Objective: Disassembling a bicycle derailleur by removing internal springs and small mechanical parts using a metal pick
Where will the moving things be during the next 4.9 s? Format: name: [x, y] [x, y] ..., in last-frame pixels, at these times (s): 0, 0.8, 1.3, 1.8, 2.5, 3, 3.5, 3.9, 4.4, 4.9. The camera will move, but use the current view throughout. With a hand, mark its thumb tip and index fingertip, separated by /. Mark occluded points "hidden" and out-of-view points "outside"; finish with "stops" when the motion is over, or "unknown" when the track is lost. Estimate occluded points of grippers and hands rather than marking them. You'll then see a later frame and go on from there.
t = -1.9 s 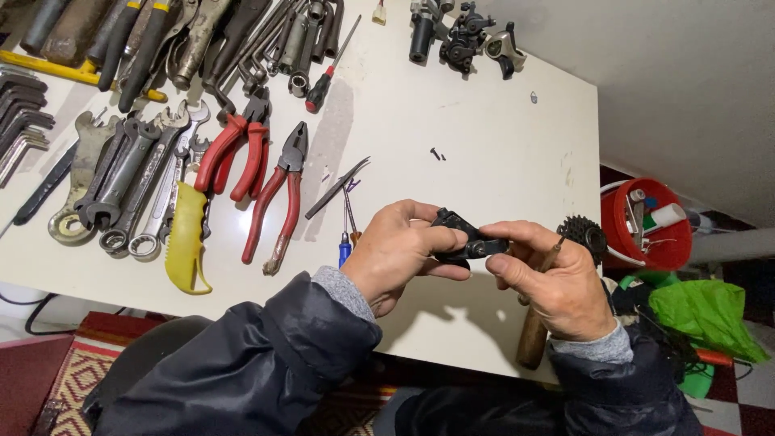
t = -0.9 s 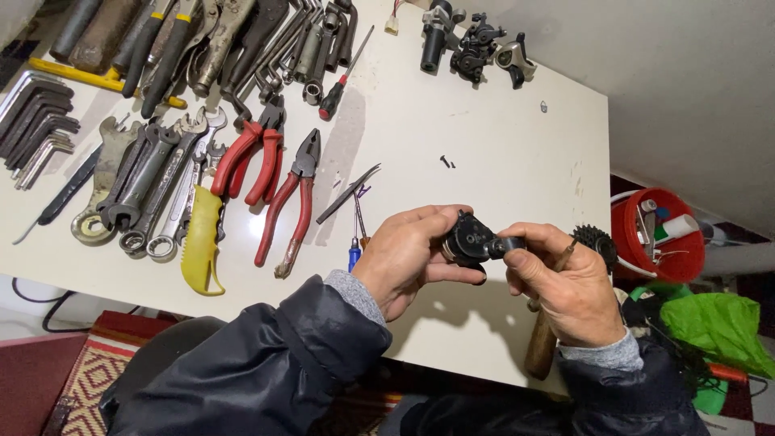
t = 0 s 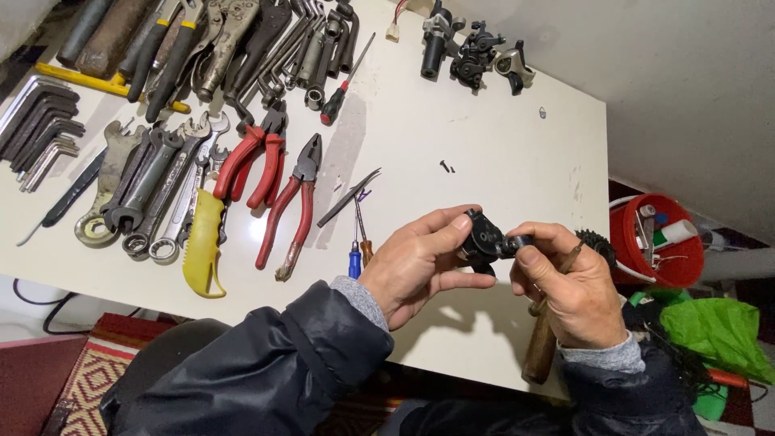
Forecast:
black plastic cover: [492, 239] [493, 236] [498, 236] [501, 234] [501, 235] [497, 237] [528, 205] [495, 229] [483, 226] [491, 221]
metal pick: [561, 271] [562, 271] [564, 273] [567, 270] [570, 272] [569, 272] [565, 266] [548, 240] [513, 238] [560, 272]
left hand: [468, 216]/[479, 212] [494, 241]/[479, 222] [499, 258]/[480, 220] [502, 259]/[482, 218] [495, 257]/[477, 219] [479, 246]/[471, 220] [472, 249]/[468, 218] [475, 254]/[478, 219] [466, 248]/[469, 215] [474, 247]/[470, 210]
right hand: [521, 249]/[513, 236] [523, 240]/[514, 234] [531, 241]/[522, 235] [533, 242]/[524, 229] [533, 247]/[526, 231] [507, 253]/[513, 233] [553, 220]/[539, 215] [498, 239]/[509, 233] [495, 259]/[493, 244] [537, 238]/[514, 215]

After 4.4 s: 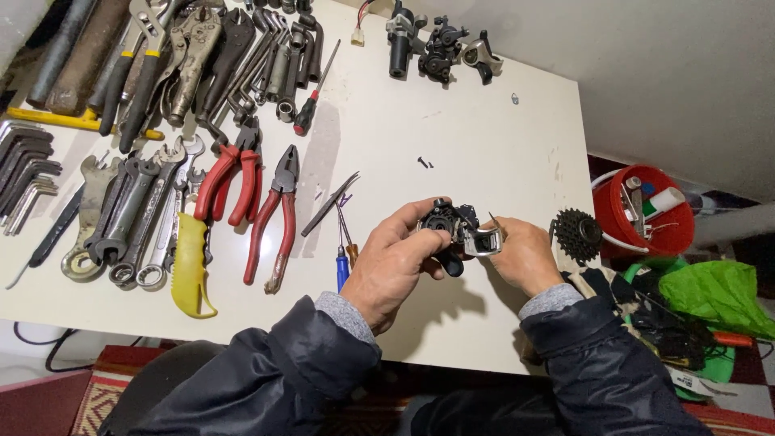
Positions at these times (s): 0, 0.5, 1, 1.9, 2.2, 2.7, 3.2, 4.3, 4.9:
black and silver derailleur mechanism: [455, 234] [457, 229] [462, 234] [461, 239] [461, 238] [460, 239] [463, 240] [462, 247] [460, 251]
metal pick: [498, 225] [537, 254] [535, 251] [529, 251] [530, 251] [530, 250] [533, 251] [527, 252] [525, 253]
left hand: [442, 240]/[445, 207] [449, 239]/[444, 203] [461, 244]/[454, 208] [463, 249]/[454, 214] [459, 250]/[455, 216] [458, 251]/[455, 219] [470, 240]/[460, 223] [467, 246]/[456, 234] [459, 245]/[454, 244]
right hand: [482, 248]/[479, 233] [510, 223]/[489, 202] [476, 245]/[478, 215] [472, 248]/[475, 225] [473, 249]/[475, 227] [471, 252]/[473, 227] [474, 253]/[477, 228] [474, 256]/[476, 231] [472, 256]/[465, 231]

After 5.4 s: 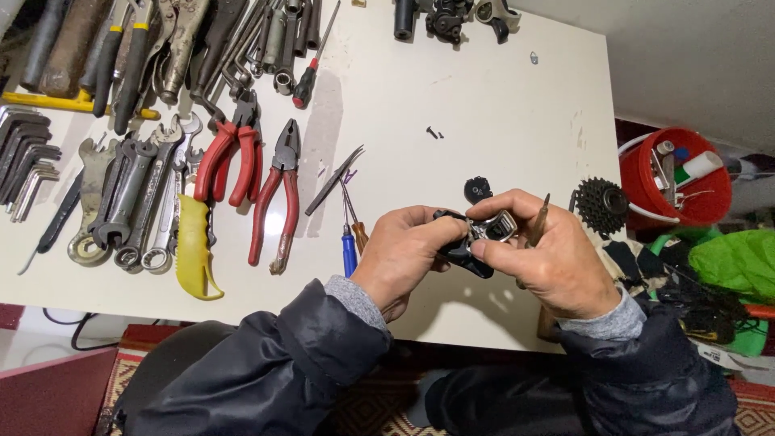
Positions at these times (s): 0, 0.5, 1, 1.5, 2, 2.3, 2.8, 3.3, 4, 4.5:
metal pick: [536, 230] [537, 233] [535, 235] [536, 240] [521, 243] [531, 245] [534, 245] [531, 244] [536, 244] [539, 244]
right hand: [480, 249]/[477, 208] [480, 250]/[473, 215] [481, 250]/[470, 221] [485, 244]/[468, 223] [478, 243]/[470, 223] [480, 241]/[470, 225] [483, 237]/[472, 222] [480, 242]/[474, 228] [479, 235]/[480, 230] [481, 233]/[476, 228]

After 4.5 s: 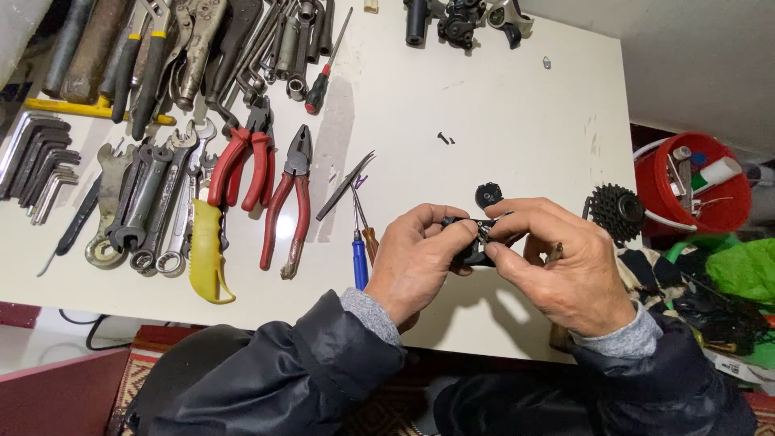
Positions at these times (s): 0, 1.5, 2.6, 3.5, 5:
left hand: [478, 228]/[469, 225] [480, 234]/[471, 218] [488, 248]/[475, 218] [480, 230]/[473, 220] [481, 231]/[471, 223]

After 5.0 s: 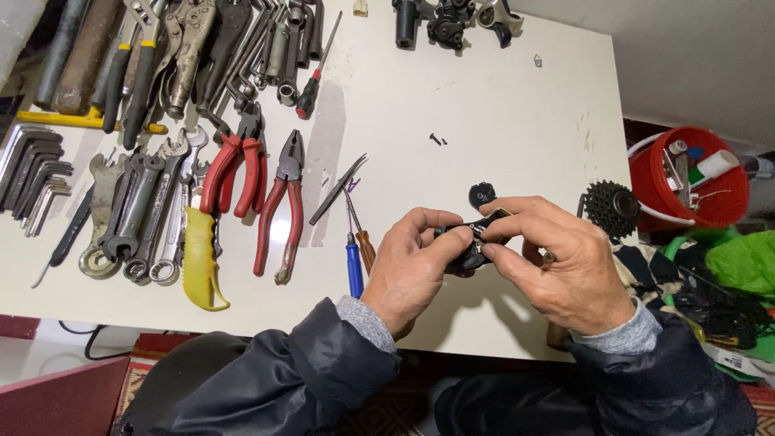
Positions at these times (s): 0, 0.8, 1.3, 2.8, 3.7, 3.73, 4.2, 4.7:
metal pick: [547, 256] [550, 261] [550, 262] [556, 259] [560, 260] [560, 260] [560, 265] [555, 265]
left hand: [473, 233]/[464, 225] [475, 249]/[467, 228] [478, 247]/[464, 228] [475, 244]/[465, 224] [478, 251]/[469, 227] stops

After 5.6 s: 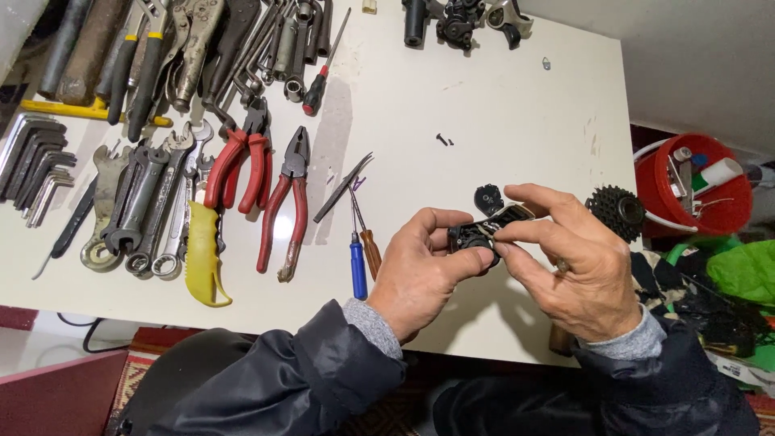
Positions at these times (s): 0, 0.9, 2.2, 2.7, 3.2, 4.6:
black and silver derailleur mechanism: [483, 234] [482, 232] [445, 230] [457, 242] [449, 232] [448, 246]
metal pick: [563, 266] [578, 259] [513, 163] [465, 156] [564, 185] hidden
small brass pawl: [487, 233] [497, 226] [470, 180] [438, 177] stops
left hand: [490, 255]/[473, 224] [487, 251]/[470, 221] [452, 251]/[428, 223] [464, 264]/[441, 237] [450, 253]/[435, 226] [452, 262]/[439, 231]
right hand: [499, 245]/[499, 235] [513, 242]/[513, 231] [480, 188]/[480, 183] [452, 182]/[445, 180] [491, 194]/[490, 188] [463, 247]/[464, 252]

